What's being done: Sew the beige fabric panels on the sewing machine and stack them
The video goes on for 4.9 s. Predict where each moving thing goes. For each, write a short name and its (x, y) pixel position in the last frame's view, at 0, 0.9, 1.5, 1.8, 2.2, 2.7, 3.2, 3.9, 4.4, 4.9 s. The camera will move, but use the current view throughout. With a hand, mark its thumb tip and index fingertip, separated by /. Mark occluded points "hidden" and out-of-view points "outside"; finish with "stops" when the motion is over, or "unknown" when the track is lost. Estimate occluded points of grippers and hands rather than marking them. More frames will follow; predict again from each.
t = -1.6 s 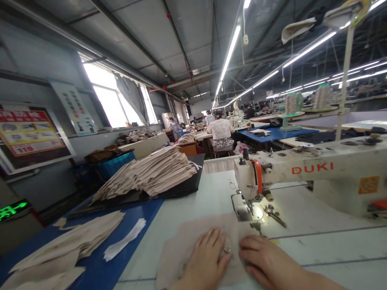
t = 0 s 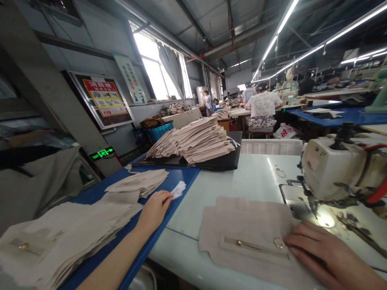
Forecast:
beige zippered fabric panel: (249, 237) (249, 237) (249, 237) (249, 237) (249, 237) (254, 227) (254, 226) (256, 221) stops
small white label: (174, 193) (133, 171) (189, 190) (226, 202) (285, 223) (288, 223) (288, 216) stops
left hand: (171, 197)/(174, 200) (130, 174)/(131, 173) (324, 282)/(314, 271) (325, 280)/(324, 268) (282, 227)/(286, 230) (282, 220)/(284, 224) (299, 222)/(305, 230) (305, 222)/(309, 228) (311, 225)/(310, 229) (302, 222)/(310, 230)
right hand: (294, 250)/(285, 249) (291, 245)/(283, 248) (315, 244)/(300, 253) (314, 254)/(304, 247) (315, 241)/(298, 229) (332, 281)/(314, 264) (331, 277)/(312, 257) (335, 276)/(317, 263) (334, 277)/(316, 263) (338, 278)/(318, 264)

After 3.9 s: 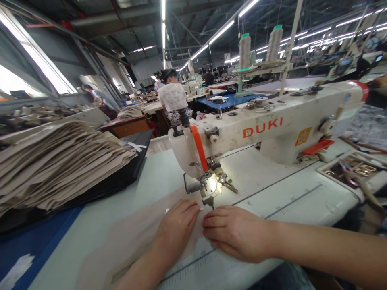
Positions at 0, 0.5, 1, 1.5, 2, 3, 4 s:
beige zippered fabric panel: (142, 251) (143, 247) (142, 249) (142, 248) (157, 229) (158, 216) (143, 236)
small white label: (184, 209) (182, 210) (183, 211) (170, 214) (178, 200) (180, 195) hidden
left hand: (194, 210)/(201, 211) (195, 212)/(201, 211) (192, 212)/(202, 212) (195, 219)/(201, 210) (201, 202)/(206, 195) (203, 198)/(207, 192) (196, 213)/(201, 196)
right hand: (211, 246)/(205, 241) (212, 247)/(205, 241) (213, 246)/(204, 242) (207, 213)/(204, 210) (208, 198)/(208, 198) (209, 196)/(213, 198) (211, 199)/(212, 203)

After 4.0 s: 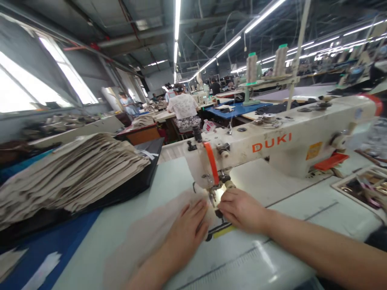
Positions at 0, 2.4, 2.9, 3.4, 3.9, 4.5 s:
beige zippered fabric panel: hidden outside outside hidden (125, 270) (152, 273)
left hand: (206, 222)/(211, 205) outside unknown

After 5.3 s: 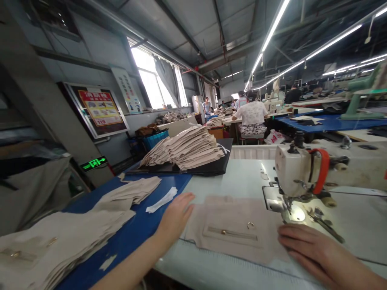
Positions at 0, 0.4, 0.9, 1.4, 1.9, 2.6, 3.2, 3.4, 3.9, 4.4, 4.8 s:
beige zippered fabric panel: (231, 228) (231, 228) (231, 228) (230, 222) (228, 219) (232, 216) (235, 214) (234, 215) (230, 217) (235, 215) (238, 213)
small white label: (162, 200) (166, 196) (165, 195) (277, 207) (269, 206) (260, 204) (261, 202) (260, 202) (258, 205) (262, 204) (267, 201)
left hand: (191, 206)/(196, 199) (164, 202)/(166, 206) (163, 197)/(165, 196) (260, 208)/(263, 209) (259, 215)/(269, 219) (274, 217)/(275, 226) (275, 219)/(278, 221) (274, 218)/(277, 221) (274, 224)/(277, 220) (277, 218)/(280, 213) (284, 214)/(287, 212)
right hand: (291, 255)/(274, 243) (291, 255)/(274, 241) (290, 252)/(274, 242) (296, 251)/(281, 241) (292, 256)/(286, 253) (291, 256)/(286, 251) (291, 257)/(285, 251) (291, 256)/(286, 251) (285, 233)/(281, 225) (285, 223)/(284, 218) (291, 216)/(289, 217)

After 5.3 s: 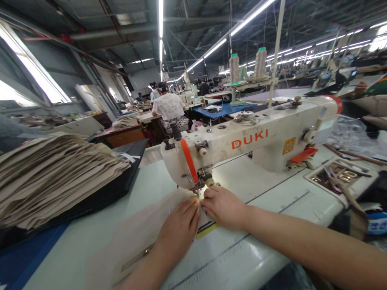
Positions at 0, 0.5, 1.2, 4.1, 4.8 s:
left hand: (196, 213)/(201, 205) (196, 211)/(200, 204) (196, 203)/(199, 199) unknown

